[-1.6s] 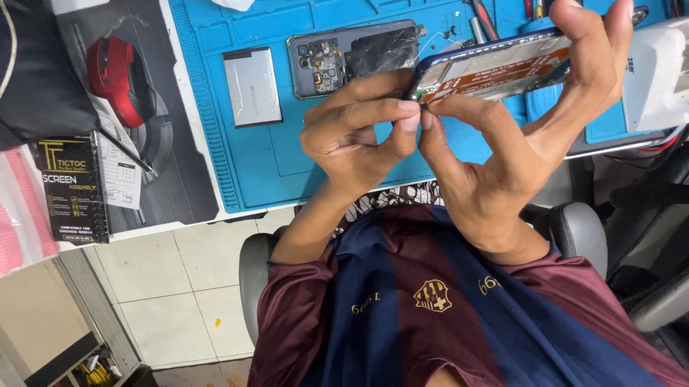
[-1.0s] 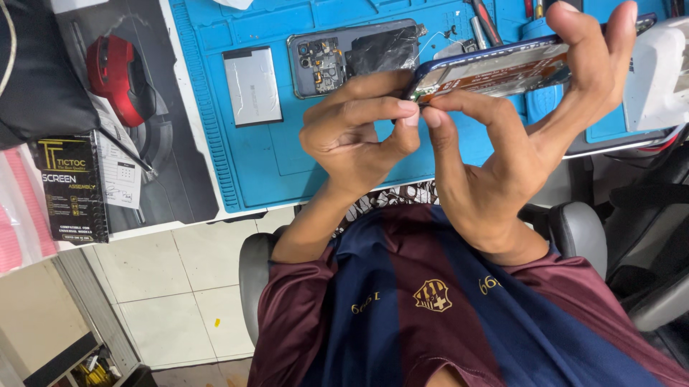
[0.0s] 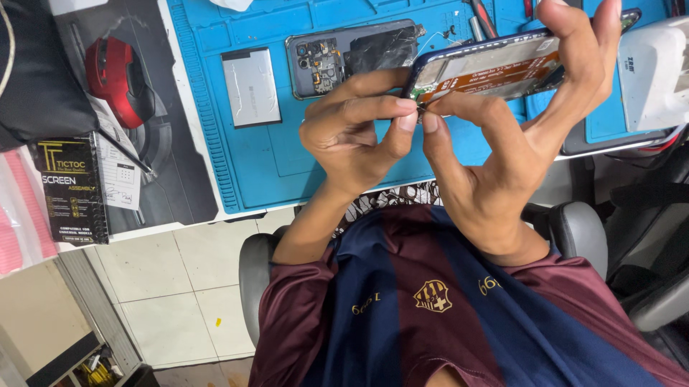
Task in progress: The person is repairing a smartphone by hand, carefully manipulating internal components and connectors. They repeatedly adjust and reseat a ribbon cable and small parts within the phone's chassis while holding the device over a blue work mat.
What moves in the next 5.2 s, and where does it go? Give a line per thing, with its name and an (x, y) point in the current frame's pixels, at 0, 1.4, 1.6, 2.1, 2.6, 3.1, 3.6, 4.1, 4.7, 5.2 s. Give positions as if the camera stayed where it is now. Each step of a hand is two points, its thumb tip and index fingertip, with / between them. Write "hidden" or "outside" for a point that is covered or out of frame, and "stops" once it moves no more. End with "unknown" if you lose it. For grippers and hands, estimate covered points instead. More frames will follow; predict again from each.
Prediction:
open blue smartphone chassis with orange ribbon cable: (504, 63) (507, 66) (507, 66) (507, 67) (507, 69) (509, 72) (490, 76) (490, 75) (488, 81) (489, 74)
left hand: (414, 113)/(406, 100) (418, 114)/(405, 103) (419, 116)/(405, 102) (421, 119)/(408, 105) (419, 121)/(408, 107) (420, 121)/(405, 107) (404, 111)/(388, 100) (405, 114)/(391, 103) (399, 112)/(380, 102) (404, 116)/(389, 102)
right hand: (422, 121)/(443, 110) (422, 120)/(439, 109) (422, 121)/(436, 109) (419, 123)/(441, 112) (419, 124)/(440, 113) (422, 126)/(440, 116) (414, 121)/(428, 106) (409, 118)/(423, 108) (409, 126)/(419, 110) (410, 120)/(428, 109)

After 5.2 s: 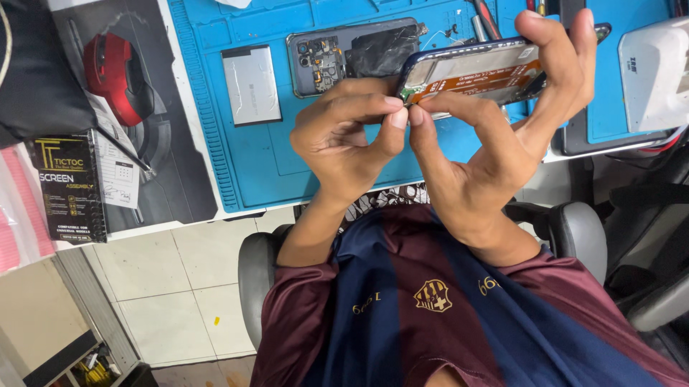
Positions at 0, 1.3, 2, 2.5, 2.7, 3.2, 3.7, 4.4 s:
open blue smartphone chassis with orange ribbon cable: (491, 71) (501, 102) (526, 125) (528, 134) (530, 135) (530, 137) (533, 137) (535, 154)
left hand: (405, 112)/(390, 99) (408, 120)/(397, 98) (430, 153)/(423, 130) (428, 161)/(408, 111) (434, 164)/(405, 102) (435, 174)/(406, 113) (438, 189)/(405, 123) (437, 199)/(412, 143)
right hand: (411, 116)/(429, 106) (456, 138)/(485, 118) (492, 159)/(524, 134) (501, 172)/(533, 142) (505, 173)/(537, 141) (508, 175)/(534, 139) (501, 188)/(517, 151) (507, 187)/(481, 201)

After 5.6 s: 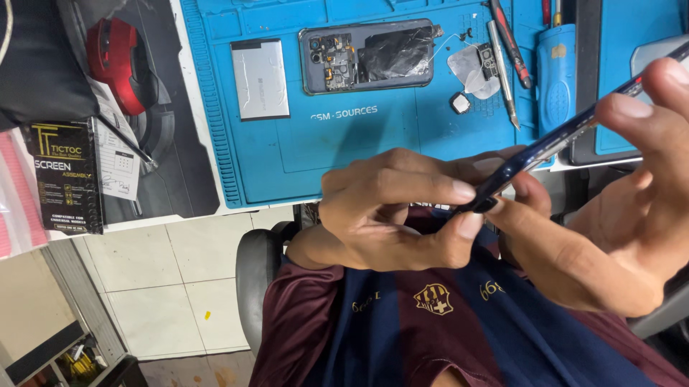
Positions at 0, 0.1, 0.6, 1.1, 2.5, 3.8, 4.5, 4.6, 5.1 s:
open blue smartphone chassis with orange ribbon cable: (571, 131) (567, 134) (562, 141) (561, 144) (559, 156) (550, 130) (530, 123) (527, 122) (528, 140)
left hand: (475, 217)/(459, 186) (473, 219)/(456, 184) (468, 219)/(449, 180) (469, 220)/(454, 181) (456, 202)/(443, 166) (455, 159)/(449, 131) (451, 147)/(441, 130) (451, 148)/(445, 131) (466, 145)/(454, 122)
right hand: (509, 198)/(499, 203) (510, 192)/(502, 200) (511, 190)/(499, 198) (508, 191)/(499, 191) (514, 195)/(542, 169) (515, 151)/(533, 148) (485, 124)/(508, 126) (478, 126)/(501, 129) (484, 143)/(552, 93)

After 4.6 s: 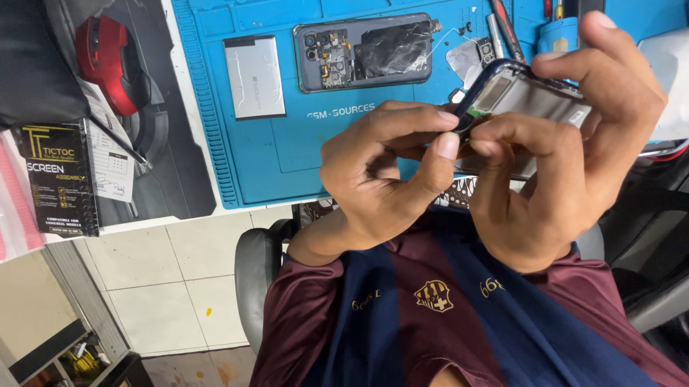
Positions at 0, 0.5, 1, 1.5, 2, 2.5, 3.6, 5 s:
open blue smartphone chassis with orange ribbon cable: (523, 112) (524, 129) (521, 133) (493, 166) (480, 167) (471, 183) (466, 189) (467, 190)
left hand: (447, 141)/(440, 123) (462, 137)/(449, 114) (472, 139)/(463, 112) (487, 159)/(468, 98) (473, 146)/(460, 85) (461, 157)/(451, 92) (462, 164)/(452, 94) (468, 168)/(458, 97)
right hand: (474, 118)/(497, 119) (480, 134)/(548, 80) (491, 139)/(520, 70) (494, 128)/(513, 91) (491, 126)/(478, 86) (495, 139)/(472, 102) (494, 146)/(479, 111) (504, 156)/(482, 120)

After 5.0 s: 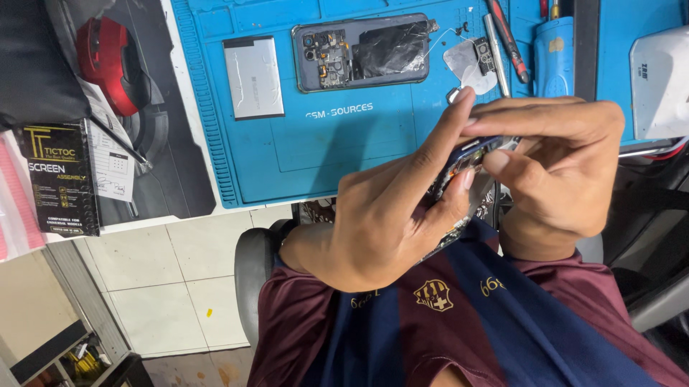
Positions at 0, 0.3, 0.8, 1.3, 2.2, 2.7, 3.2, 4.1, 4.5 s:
open blue smartphone chassis with orange ribbon cable: (465, 191) (465, 185) (458, 179) (456, 179) (464, 202) (474, 198) (479, 191) (480, 190) (475, 182)
left hand: (467, 170)/(456, 99) (459, 169)/(455, 97) (470, 167)/(456, 99) (463, 166)/(455, 107) (464, 174)/(457, 86) (454, 173)/(475, 156) (440, 151)/(452, 133) (442, 146)/(451, 128) (436, 140)/(443, 121)
right hand: (502, 157)/(481, 121) (488, 168)/(476, 122) (486, 163)/(478, 135) (490, 164)/(483, 137) (499, 140)/(497, 114) (509, 130)/(505, 108) (508, 125)/(504, 98) (505, 125)/(503, 101) (498, 128)/(498, 102)

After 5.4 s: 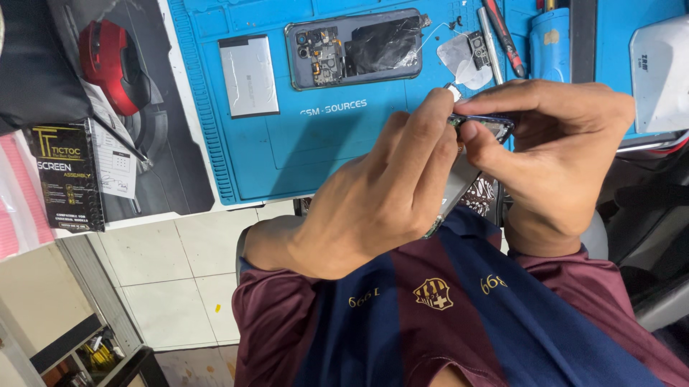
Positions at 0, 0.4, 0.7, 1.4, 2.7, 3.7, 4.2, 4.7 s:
open blue smartphone chassis with orange ribbon cable: (459, 174) (459, 176) (454, 184) (450, 171) (455, 153) (457, 153) stops
left hand: (421, 138)/(428, 121) (426, 141)/(423, 128) (444, 151)/(437, 124) (449, 154)/(432, 109) (462, 161)/(435, 105) (462, 158)/(437, 110) (466, 156)/(437, 108) (469, 158)/(437, 111)
right hand: (463, 123)/(471, 98) (458, 119)/(469, 99) (464, 113)/(474, 97) (482, 113)/(495, 94) (483, 127)/(497, 101) (490, 128)/(495, 101) stops

